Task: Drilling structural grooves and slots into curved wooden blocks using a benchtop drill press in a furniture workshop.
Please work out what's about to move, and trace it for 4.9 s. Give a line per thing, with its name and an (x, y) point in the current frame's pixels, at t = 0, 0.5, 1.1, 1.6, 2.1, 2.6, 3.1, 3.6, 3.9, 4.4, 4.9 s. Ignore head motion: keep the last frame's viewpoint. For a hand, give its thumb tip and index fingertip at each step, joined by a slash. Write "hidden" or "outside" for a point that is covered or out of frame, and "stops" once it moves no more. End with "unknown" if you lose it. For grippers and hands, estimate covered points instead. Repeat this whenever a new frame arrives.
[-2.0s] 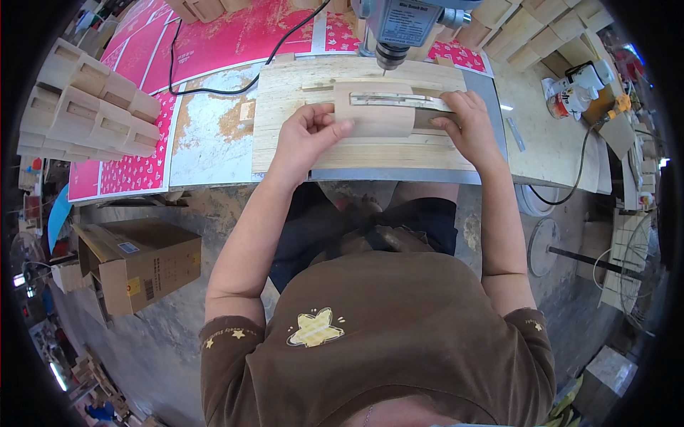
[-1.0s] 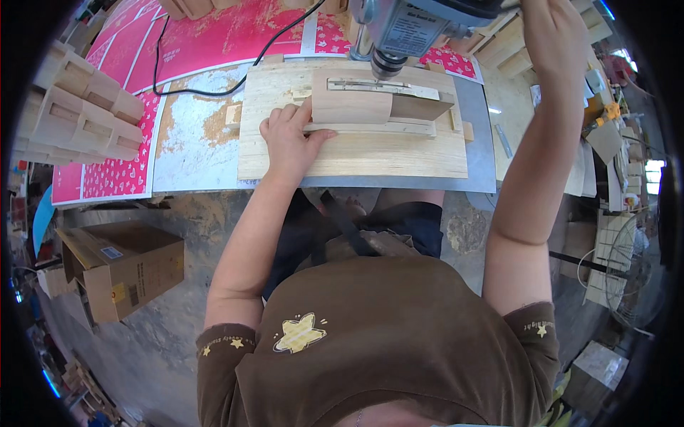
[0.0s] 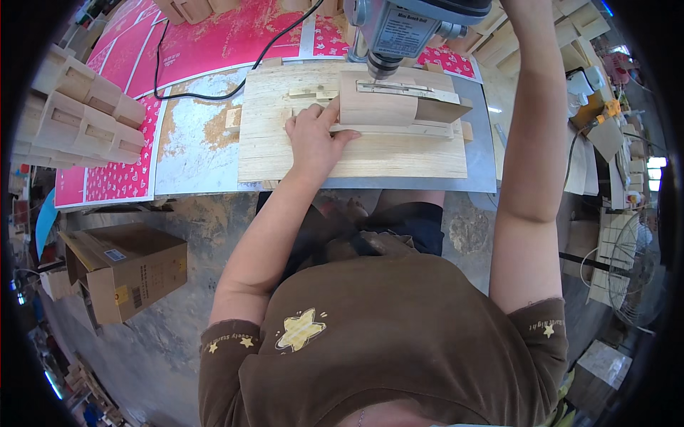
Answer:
slotted wooden cylinder block: (378, 99) (374, 102) (377, 101) (346, 105) (300, 137) (365, 125) (349, 100) (341, 100) (343, 100) (343, 99) (373, 101)
wooden drilling jig with metal guide: (424, 109) (420, 108) (423, 109) (405, 109) (392, 126) (410, 125) (395, 104) (388, 105) (391, 105) (392, 105) (419, 109)
drill press feed lever with red knob: (462, 28) (450, 59) (460, 28) (447, 22) (447, 22) (447, 22) (447, 22) (446, 21) (479, 19) (449, 58) (459, 26)
left hand: (351, 136)/(336, 101) (351, 138)/(338, 102) (354, 134)/(340, 102) (322, 134)/(312, 114) (274, 121)/(273, 135) (325, 121)/(324, 121) (331, 137)/(310, 101) (324, 137)/(308, 102) (324, 137)/(308, 102) (323, 136)/(308, 101) (347, 135)/(332, 98)
right hand: outside (434, 95)/(428, 92) outside (419, 110)/(426, 90) (414, 125)/(421, 107) (417, 128)/(420, 104) (401, 109)/(402, 77) outside outside (431, 94)/(429, 84) outside

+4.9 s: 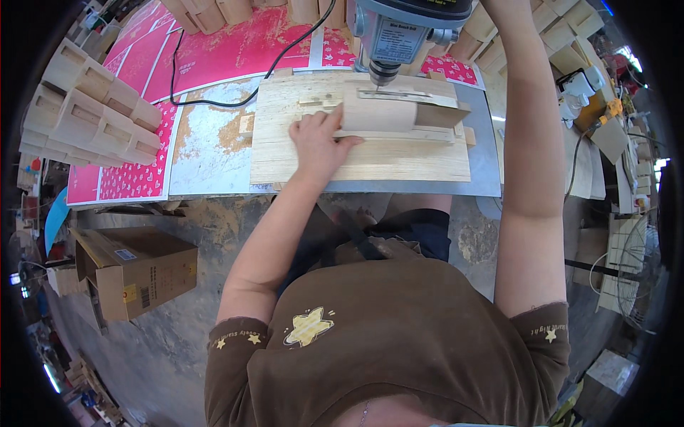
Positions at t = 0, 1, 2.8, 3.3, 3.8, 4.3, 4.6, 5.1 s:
slotted wooden cylinder block: (379, 108) (377, 109) (60, 134) (54, 101) (40, 104) hidden hidden hidden
wooden drilling jig with metal guide: (423, 115) (421, 114) (405, 120) (402, 120) (401, 122) (403, 120) (405, 125) (400, 118)
drill press feed lever with red knob: (453, 32) (452, 62) hidden hidden hidden hidden hidden hidden
left hand: (355, 141)/(340, 105) (358, 139)/(342, 109) (51, 132)/(43, 133) unknown
right hand: outside (450, 92)/(451, 85) (438, 118)/(439, 100) stops

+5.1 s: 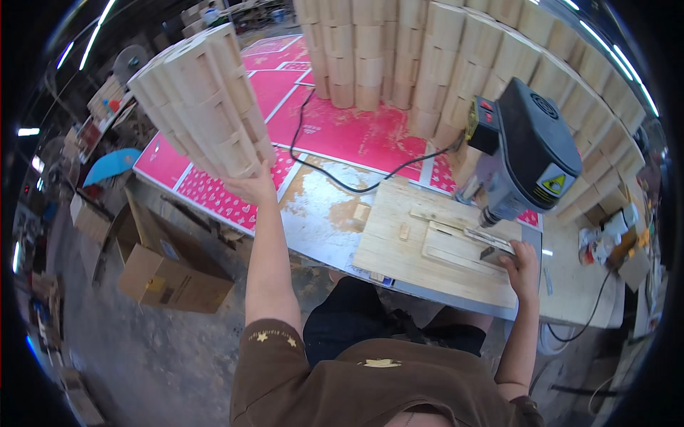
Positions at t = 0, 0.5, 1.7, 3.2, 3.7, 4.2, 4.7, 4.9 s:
slotted wooden cylinder block: hidden hidden outside (421, 252) (450, 253) (448, 236) (443, 236) (440, 236)
wooden drilling jig with metal guide: (479, 249) (476, 255) (442, 259) (473, 259) (483, 264) (480, 247) (476, 248) (473, 247)
drill press feed lever with red knob: hidden hidden (573, 208) hidden hidden hidden hidden (546, 207)
left hand: (268, 162)/(224, 172) (353, 104)/(327, 86) outside (421, 239)/(420, 228) (428, 228)/(418, 226) (428, 261)/(425, 228) (423, 259)/(423, 229) (421, 258)/(420, 229)
right hand: (506, 260)/(512, 245) (500, 265)/(508, 249) (500, 275)/(503, 263) (493, 261)/(498, 246) (489, 267)/(496, 252) (487, 249)/(493, 232) (578, 147)/(567, 157) (569, 213)/(560, 212)

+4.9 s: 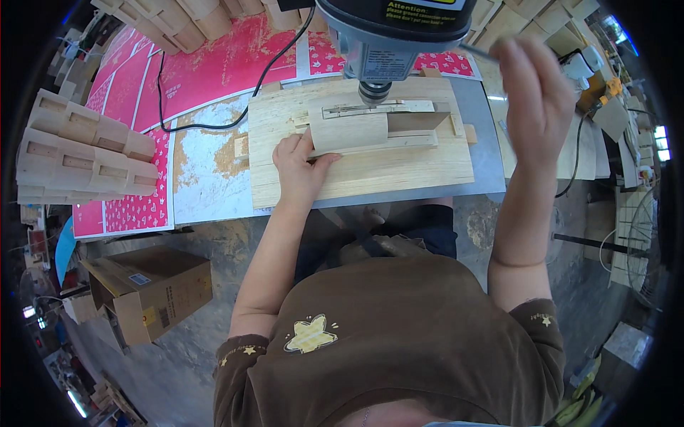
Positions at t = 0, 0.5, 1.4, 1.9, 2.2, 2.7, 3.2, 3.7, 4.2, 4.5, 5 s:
slotted wooden cylinder block: (348, 125) (362, 123) (389, 117) (389, 115) (377, 116) (324, 146) (324, 161) (375, 132) (354, 120) (355, 118) (349, 121)
wooden drilling jig with metal guide: (397, 123) (411, 124) (434, 119) (438, 120) (422, 117) (400, 133) (402, 150) (421, 132) (399, 118) (404, 121) (398, 120)
drill press feed lever with red knob: (478, 51) (465, 80) (464, 75) outside outside hidden hidden hidden hidden hidden (461, 41)
left hand: (337, 159)/(321, 129) (344, 158)/(327, 124) (367, 149)/(349, 119) (369, 150)/(351, 119) (363, 148)/(347, 124) (309, 174)/(296, 157) (300, 148)/(295, 167) (359, 161)/(334, 136) (342, 156)/(319, 122) stops
right hand: (510, 48)/(494, 49) (452, 116)/(446, 109) (452, 116)/(445, 110) outside outside (428, 128)/(435, 114) (435, 146)/(439, 130) (431, 135)/(431, 113) (410, 119)/(407, 95) (471, 47)/(479, 30) (491, 54)/(490, 50)

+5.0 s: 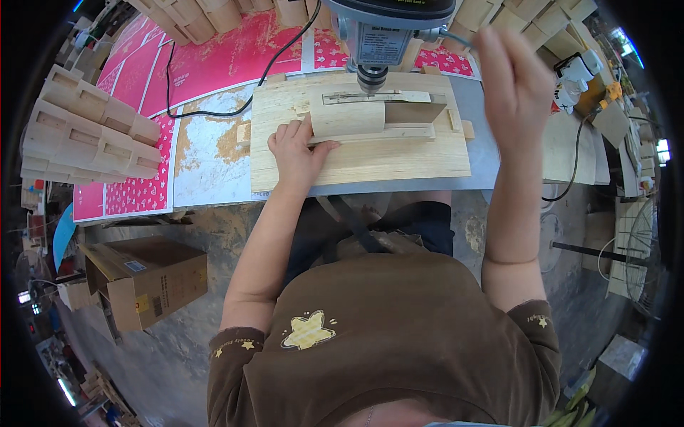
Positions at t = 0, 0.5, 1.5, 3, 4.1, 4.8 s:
slotted wooden cylinder block: (347, 112) (350, 111) (379, 110) (303, 150) (350, 112) (351, 112)
wooden drilling jig with metal guide: (394, 113) (397, 113) (423, 112) (388, 136) (398, 115) (400, 113)
drill press feed lever with red knob: (457, 38) (446, 68) (446, 70) hidden hidden (454, 67)
left hand: (336, 145)/(316, 113) (337, 145)/(318, 113) (360, 143)/(345, 111) (275, 130)/(279, 146) (338, 148)/(317, 116) (339, 146)/(319, 114)
right hand: (478, 40)/(478, 38) (436, 99)/(436, 97) (433, 103)/(431, 95) (420, 130)/(422, 112) (496, 20)/(511, 3) (436, 101)/(432, 94)

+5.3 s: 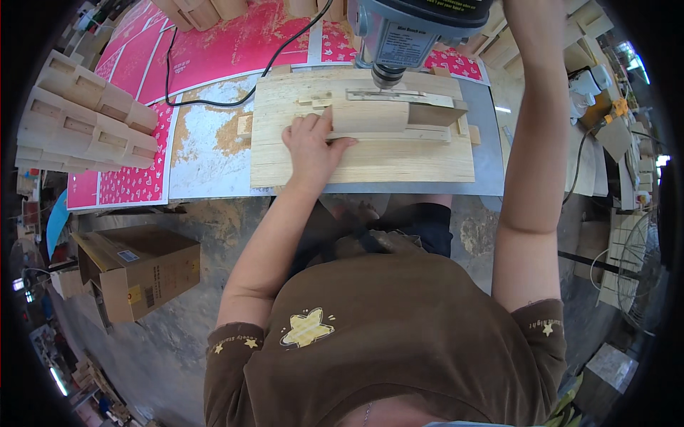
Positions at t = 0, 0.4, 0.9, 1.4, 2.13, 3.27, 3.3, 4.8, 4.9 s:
slotted wooden cylinder block: (370, 109) (383, 110) (387, 110) (388, 110) (163, 110) (150, 120) stops
wooden drilling jig with metal guide: (417, 114) (429, 116) (432, 116) (435, 116) (408, 136) (407, 154) (406, 153) (405, 131) (407, 134)
drill press feed lever with red knob: (469, 62) (475, 55) (472, 66) hidden hidden (511, 41) (511, 41) hidden hidden
left hand: (352, 142)/(336, 108) (365, 142)/(348, 107) (364, 142)/(347, 107) (371, 136)/(353, 110) (165, 120)/(154, 110) unknown
right hand: outside (502, 65)/(489, 70) (478, 90)/(472, 86) (492, 14)/(488, 0) (449, 148)/(454, 131) (450, 162)/(454, 149) (450, 162)/(453, 149) (443, 135)/(440, 118) (443, 135)/(440, 118)

